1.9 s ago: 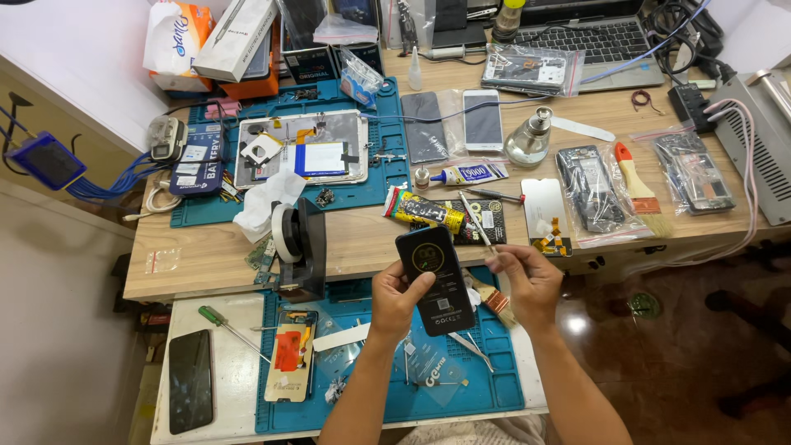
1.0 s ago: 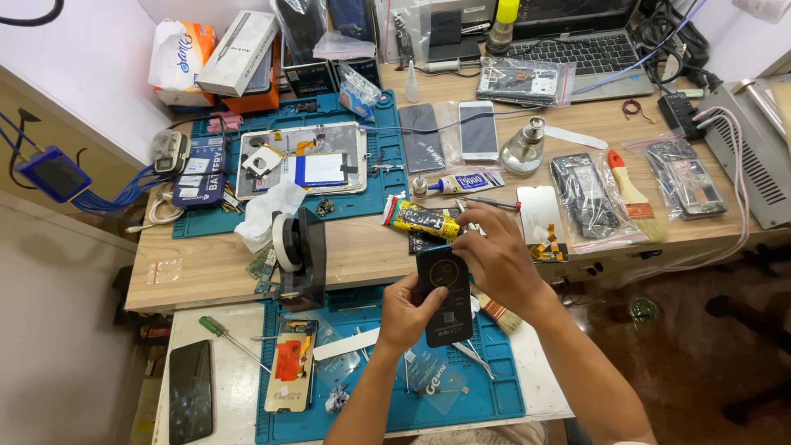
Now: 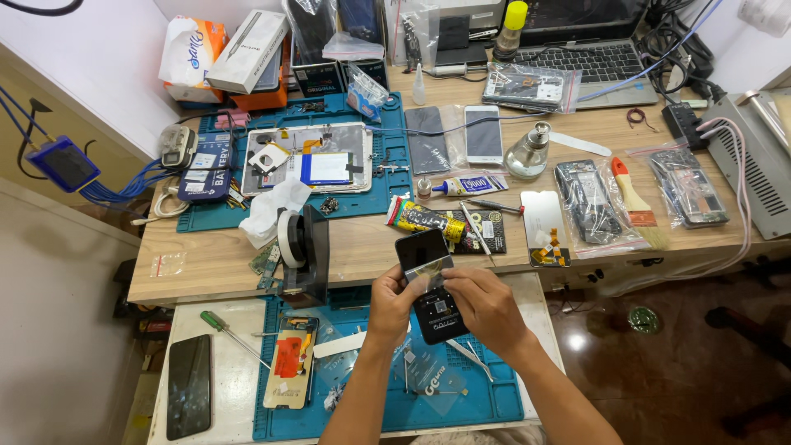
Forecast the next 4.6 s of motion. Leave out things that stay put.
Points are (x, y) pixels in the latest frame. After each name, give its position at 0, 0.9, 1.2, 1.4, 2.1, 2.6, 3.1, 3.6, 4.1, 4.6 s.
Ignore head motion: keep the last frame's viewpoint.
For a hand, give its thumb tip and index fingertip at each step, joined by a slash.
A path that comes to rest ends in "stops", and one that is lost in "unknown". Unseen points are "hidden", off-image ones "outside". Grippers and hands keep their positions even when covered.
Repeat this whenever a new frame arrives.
black smartphone with printed screen film: (433, 286) (423, 280) (425, 283) (426, 284) (436, 296) (447, 298) (452, 302) (456, 308) stops
left hand: (434, 276)/(431, 265) (426, 268)/(418, 262) (428, 271)/(420, 263) (430, 273)/(422, 263) (438, 281)/(434, 274) (450, 286)/(444, 279) (458, 290)/(451, 284) (463, 294)/(455, 287) stops
right hand: (447, 286)/(444, 285) (449, 288)/(452, 264) (477, 281)/(447, 269) (478, 283)/(449, 271) (485, 298)/(458, 266) (469, 304)/(459, 259) (478, 291)/(468, 241) (477, 270)/(469, 242) (504, 245)/(480, 245) (479, 266)/(471, 247)

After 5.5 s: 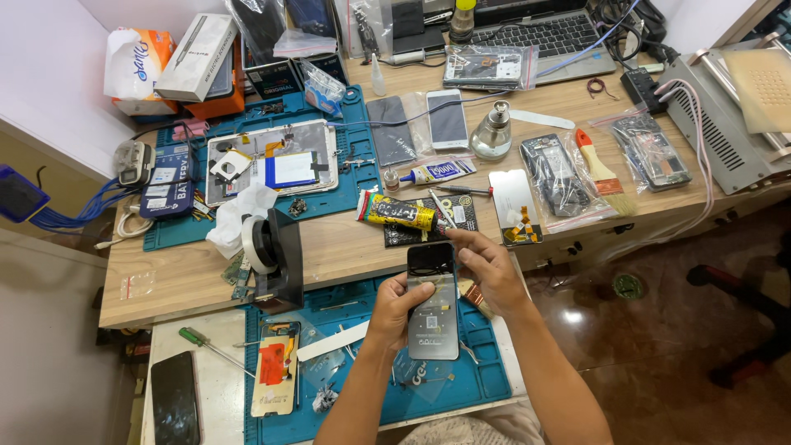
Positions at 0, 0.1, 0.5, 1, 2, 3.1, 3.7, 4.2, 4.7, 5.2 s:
left hand: (437, 285)/(434, 281) (438, 285)/(433, 280) (445, 289)/(439, 283) (437, 284)/(432, 276) (424, 276)/(422, 274) (436, 289)/(436, 293) (440, 291)/(436, 293) (442, 287)/(439, 291) (445, 295)/(440, 297) (438, 290)/(432, 289)
right hand: (460, 252)/(449, 233) (453, 259)/(446, 235) (474, 231)/(465, 241) (450, 262)/(442, 231) (462, 261)/(436, 255) (412, 263)/(420, 252) (444, 221)/(449, 240) (412, 274)/(416, 250) (419, 245)/(431, 252) (463, 214)/(459, 236)

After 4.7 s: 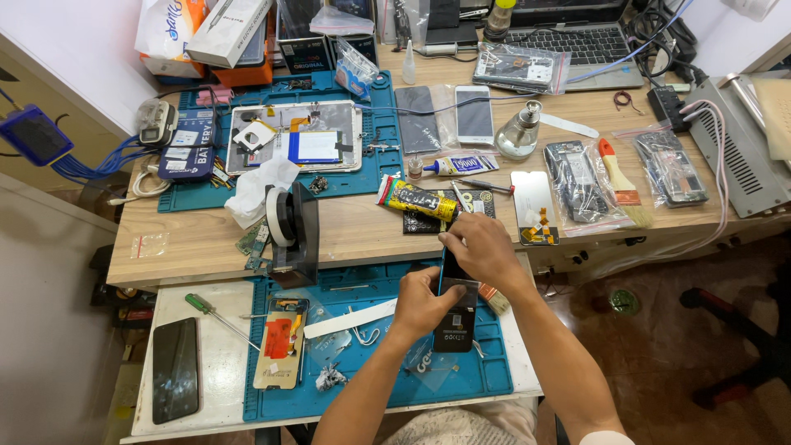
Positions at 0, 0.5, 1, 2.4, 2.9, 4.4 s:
black smartphone with printed screen film: (456, 298) (450, 296) (451, 293) (441, 285) (441, 285) (342, 334)
left hand: (462, 287)/(457, 289) (457, 282)/(451, 280) (457, 280)/(453, 278) (449, 274)/(448, 264) (447, 276)/(444, 258) (337, 321)/(329, 314)
right hand: (440, 236)/(451, 245) (489, 209)/(482, 231) (472, 225)/(471, 240) (505, 227)/(506, 260) (494, 243)/(488, 239) (344, 266)/(340, 242)

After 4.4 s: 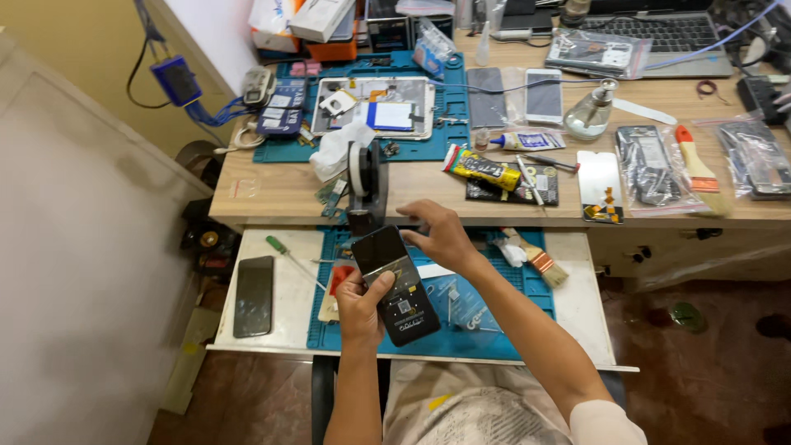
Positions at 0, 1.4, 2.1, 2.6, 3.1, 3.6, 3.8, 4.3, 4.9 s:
black smartphone with printed screen film: (395, 286) (376, 300) (385, 300) (386, 298) (398, 313) (415, 320) stops
black tape dispenser: (367, 187) (390, 201) stops
left hand: (393, 272)/(386, 267) (370, 287)/(369, 281) (381, 286)/(378, 281) (379, 286)/(379, 279) (396, 300)/(393, 291) (415, 307)/(410, 299) (420, 311)/(412, 300) (421, 313)/(415, 298) (422, 314)/(419, 298)
right hand: (400, 230)/(399, 208) (414, 201)/(414, 202) (421, 202)/(421, 206) (425, 217)/(432, 222) (450, 235)/(444, 234) (449, 279)/(432, 236) (445, 275)/(428, 234) (441, 274)/(424, 226) (437, 281)/(428, 262)

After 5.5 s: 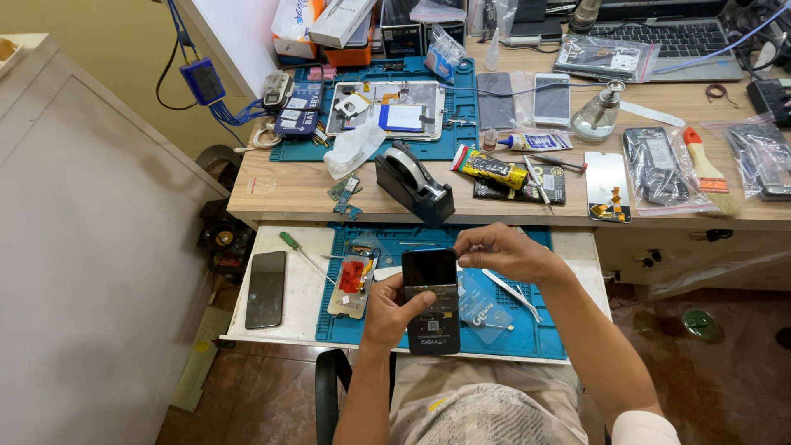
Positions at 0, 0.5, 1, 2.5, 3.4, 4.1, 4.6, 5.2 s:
black smartphone with printed screen film: (431, 300) (434, 314) (440, 329) (405, 296) (419, 311) (419, 320) stops
left hand: (435, 295)/(432, 282) (438, 307)/(434, 294) (446, 321)/(444, 310) (412, 290)/(411, 282) (427, 309)/(429, 300) (431, 315)/(442, 300) stops
right hand: (458, 256)/(452, 265) (454, 279)/(438, 243) (461, 294)/(417, 262) (443, 196)/(447, 205) (529, 243)/(457, 266) (517, 246)/(455, 281) (503, 251)/(450, 279) (454, 287)/(447, 278)

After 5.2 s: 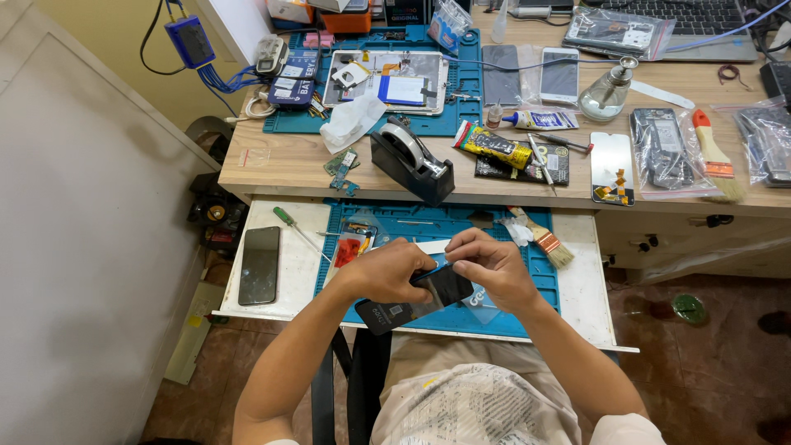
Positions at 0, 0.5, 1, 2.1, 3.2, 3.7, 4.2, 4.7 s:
black smartphone with printed screen film: (415, 298) (415, 297) (423, 282) (414, 249) (431, 230) (430, 230) (450, 248) (463, 264)
left hand: (430, 296)/(441, 277) (428, 295)/(439, 275) (424, 286)/(428, 273) (423, 254)/(413, 249) (436, 241)/(434, 228) (439, 246)/(434, 238) (463, 269)/(455, 256) (472, 301)/(460, 274)
right hand: (454, 266)/(448, 257) (451, 266)/(447, 254) (450, 257)/(445, 256) (511, 207)/(513, 171) (444, 258)/(442, 216) (459, 256)/(456, 223) (497, 286)/(493, 249) (483, 315)/(486, 274)

